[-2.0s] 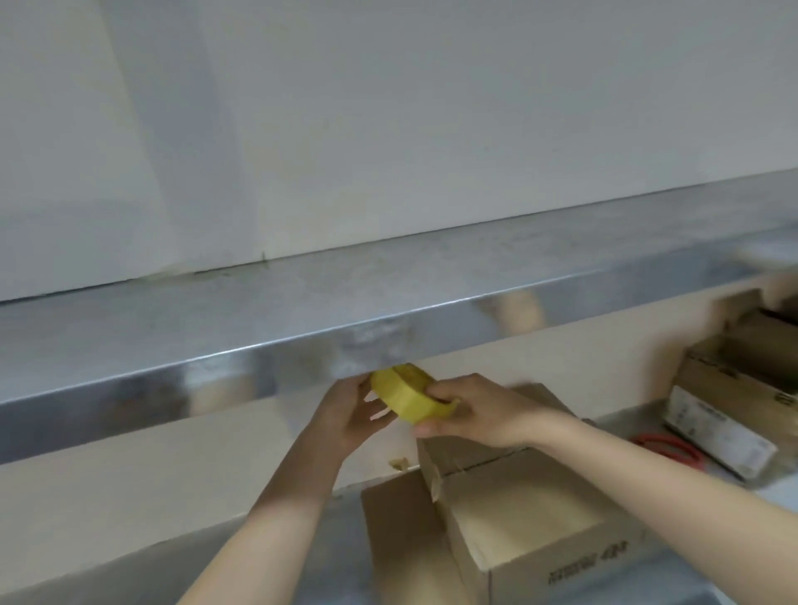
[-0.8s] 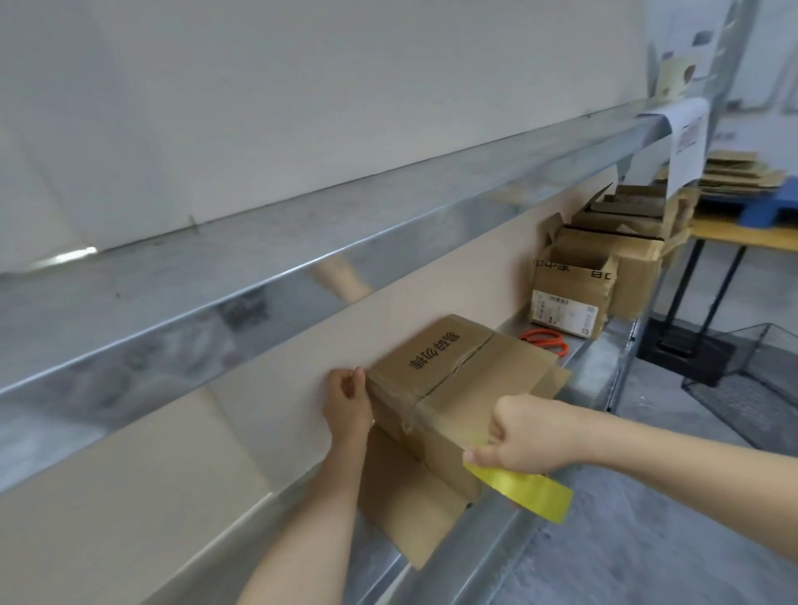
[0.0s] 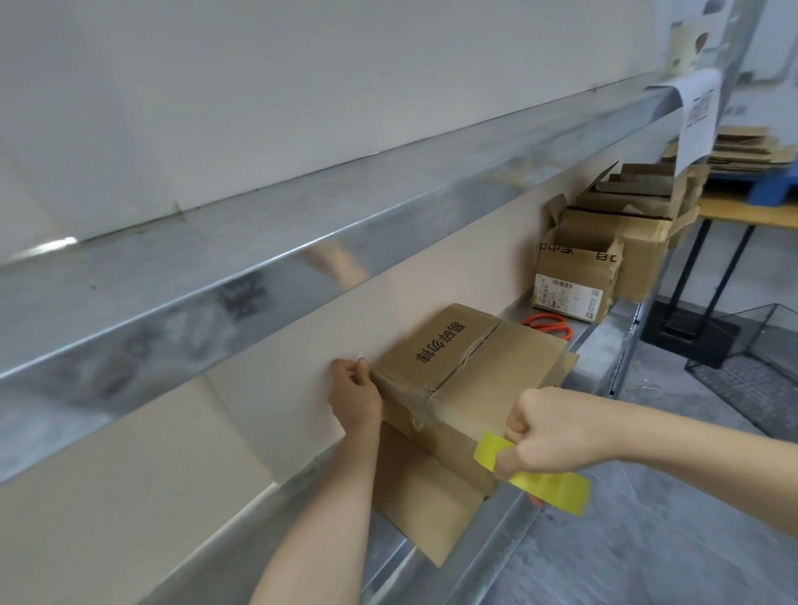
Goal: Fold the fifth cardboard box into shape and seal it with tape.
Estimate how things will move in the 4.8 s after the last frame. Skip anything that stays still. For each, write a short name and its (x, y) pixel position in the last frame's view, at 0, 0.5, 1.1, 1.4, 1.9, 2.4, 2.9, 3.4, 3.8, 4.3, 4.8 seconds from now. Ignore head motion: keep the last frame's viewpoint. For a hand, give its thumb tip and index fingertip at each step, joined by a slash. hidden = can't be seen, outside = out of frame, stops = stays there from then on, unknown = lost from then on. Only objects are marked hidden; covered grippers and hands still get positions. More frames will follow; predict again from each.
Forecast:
yellow tape roll: (532, 474) (560, 489) (551, 484) (552, 477) (559, 477) (557, 475) (563, 471) (566, 478) (568, 477) (573, 480) (575, 479)
left hand: (355, 361)/(356, 373) (356, 362)/(358, 371) (369, 367)/(368, 368) (358, 372)/(361, 372) (378, 380)/(382, 370) (382, 377)/(378, 373) (405, 389)/(410, 386) (435, 399)/(404, 396) (438, 393)/(421, 393) (484, 411)/(454, 407) (479, 395)/(456, 402)
right hand: (493, 468)/(544, 461) (496, 463)/(561, 453) (510, 466)/(569, 462) (513, 459)/(566, 453) (518, 459)/(575, 449) (519, 460)/(569, 456) (522, 458)/(575, 449) (524, 461)/(578, 454) (523, 457)/(579, 450) (523, 458)/(581, 453) (521, 457)/(579, 447)

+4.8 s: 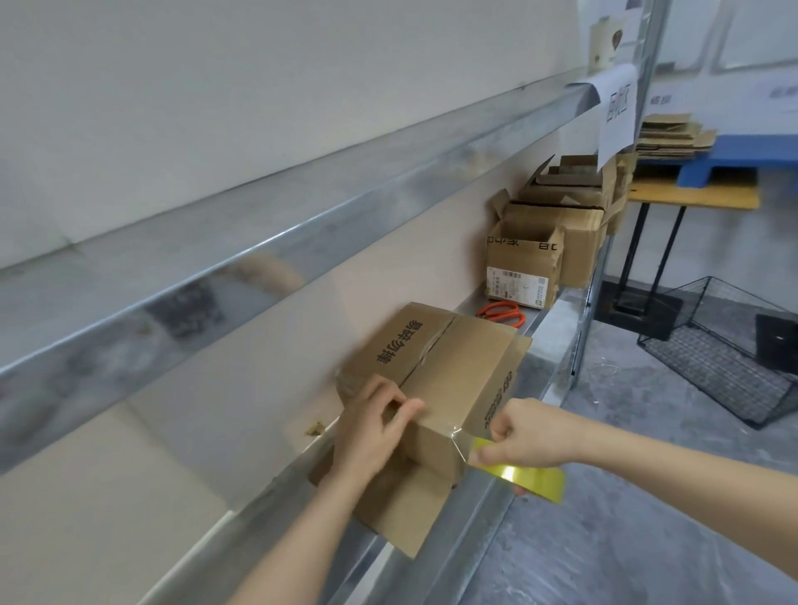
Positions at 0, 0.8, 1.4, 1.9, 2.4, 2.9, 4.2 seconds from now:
yellow tape roll: (516, 470) (518, 485) (516, 458) (502, 482) (496, 466) (493, 463) (509, 478)
red-handled scissors: (497, 314) (497, 314) (497, 314) (497, 314) (497, 314) (495, 316) (533, 403)
left hand: (424, 397)/(405, 406) (376, 376)/(341, 353) (421, 438)/(426, 451) (474, 451)/(469, 451) (460, 435)/(461, 433) (457, 433)/(452, 438) (478, 433)/(466, 447)
right hand: (467, 455)/(518, 439) (469, 453)/(517, 449) (490, 450)/(507, 445) (518, 399)/(530, 414) (502, 307)/(509, 309) (497, 316)/(503, 309) (529, 452)/(555, 390)

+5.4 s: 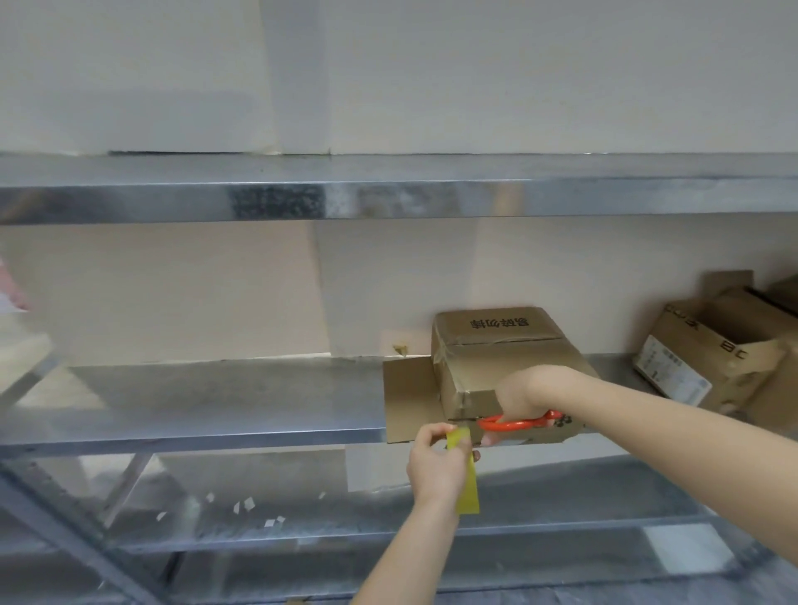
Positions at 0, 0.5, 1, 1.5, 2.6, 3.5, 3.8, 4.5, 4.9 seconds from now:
yellow tape roll: (463, 470) (399, 447) (371, 449) (293, 386) (270, 378) stops
red-handled scissors: (501, 423) (459, 399) (432, 400) (376, 394) (319, 393) stops
left hand: (462, 437)/(456, 431) (379, 402)/(382, 423) (354, 420)/(343, 423) (272, 365)/(275, 350) (335, 321)/(338, 315) (447, 332)/(445, 312) (439, 372)/(444, 324) (437, 378)/(439, 333) (446, 371)/(448, 319)
right hand: (478, 443)/(531, 425) (438, 415)/(497, 407) (418, 411)/(463, 406) (363, 398)/(394, 388) (423, 313)/(418, 315) (440, 358)/(438, 344) (439, 384)/(441, 341) (458, 426)/(445, 351) (449, 372)/(451, 335)

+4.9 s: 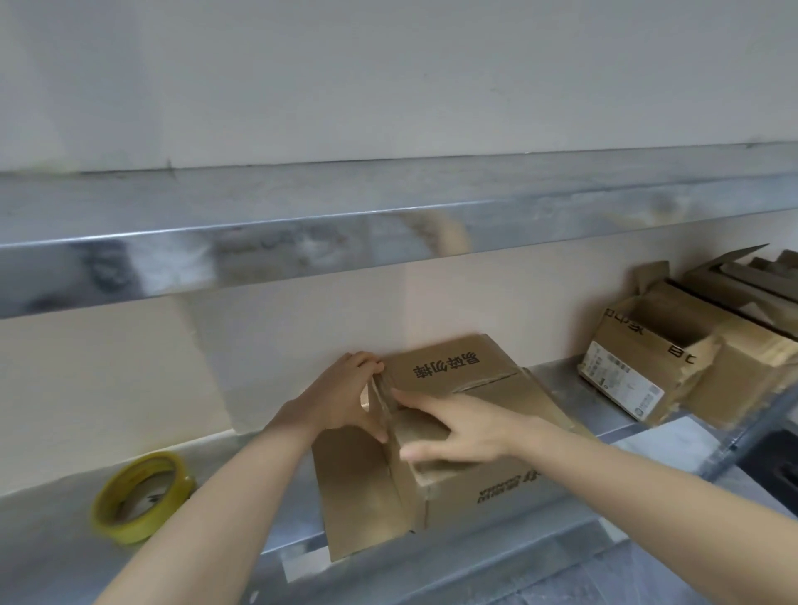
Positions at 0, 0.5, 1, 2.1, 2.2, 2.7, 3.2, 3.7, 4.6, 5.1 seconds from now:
CONBA cardboard box: (465, 428) (465, 428) (465, 428) (465, 428) (465, 428) (465, 428) (467, 423) (517, 452) (498, 405) (452, 432)
left hand: (392, 438)/(383, 361) (409, 399)/(382, 357) (408, 401)/(393, 363) (411, 417)/(378, 387) (419, 430)/(383, 405) (352, 378)/(330, 358) (338, 373)/(320, 364) (302, 369)/(268, 348) (220, 443)/(202, 395) (228, 450)/(209, 400)
right hand: (400, 455)/(393, 392) (497, 370)/(489, 365) (505, 371)/(498, 359) (559, 426)/(549, 403) (560, 424)/(553, 406) (483, 345)/(505, 324) (464, 377)/(479, 331) (531, 401)/(549, 322) (568, 461)/(573, 408) (521, 416)/(533, 421)

